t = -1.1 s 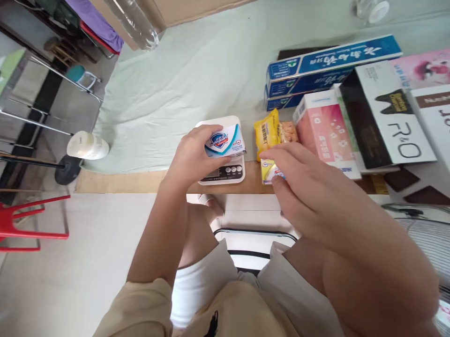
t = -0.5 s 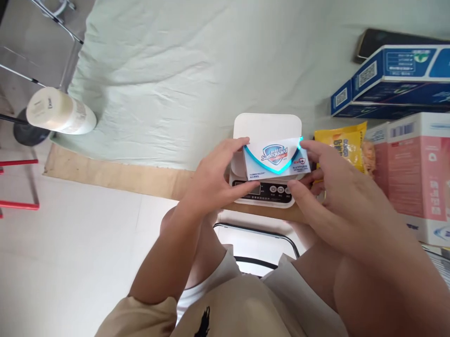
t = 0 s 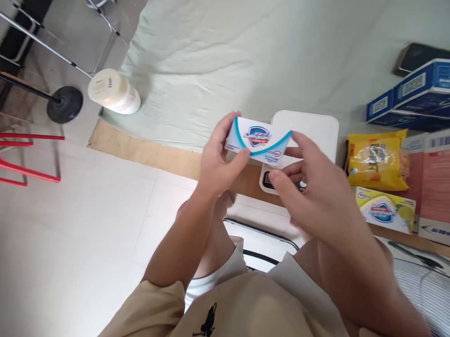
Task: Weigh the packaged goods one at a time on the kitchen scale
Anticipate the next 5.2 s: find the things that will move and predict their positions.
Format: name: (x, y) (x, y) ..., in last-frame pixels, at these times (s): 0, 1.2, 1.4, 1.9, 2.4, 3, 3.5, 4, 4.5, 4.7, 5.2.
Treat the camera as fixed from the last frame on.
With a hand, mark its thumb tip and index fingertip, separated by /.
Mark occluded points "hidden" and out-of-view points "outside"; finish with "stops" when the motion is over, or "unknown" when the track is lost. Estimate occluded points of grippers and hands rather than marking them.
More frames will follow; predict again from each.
white and blue soap box: (258, 140) (208, 165) stops
white and yellow soap box: (385, 211) (385, 211) (385, 211) (385, 211) (380, 207) (319, 148) (321, 145) (300, 143) (212, 140) (204, 142) (202, 146)
left hand: (250, 145)/(242, 114) (217, 159)/(213, 134) (315, 196)/(322, 183) (379, 225)/(389, 207) (383, 229)/(382, 205) (324, 165)/(321, 151) (259, 119)/(256, 122) (188, 118)/(197, 129) (181, 114)/(191, 128) (186, 116)/(184, 136) unknown
right hand: (266, 171)/(281, 137) (253, 214)/(247, 182) (310, 228)/(306, 222) (354, 250)/(353, 259) (356, 250)/(349, 255) (323, 178)/(328, 161) (332, 165)/(340, 147) (286, 161)/(310, 139) (226, 155)/(229, 139) (214, 180)/(219, 140) (216, 187)/(212, 145)

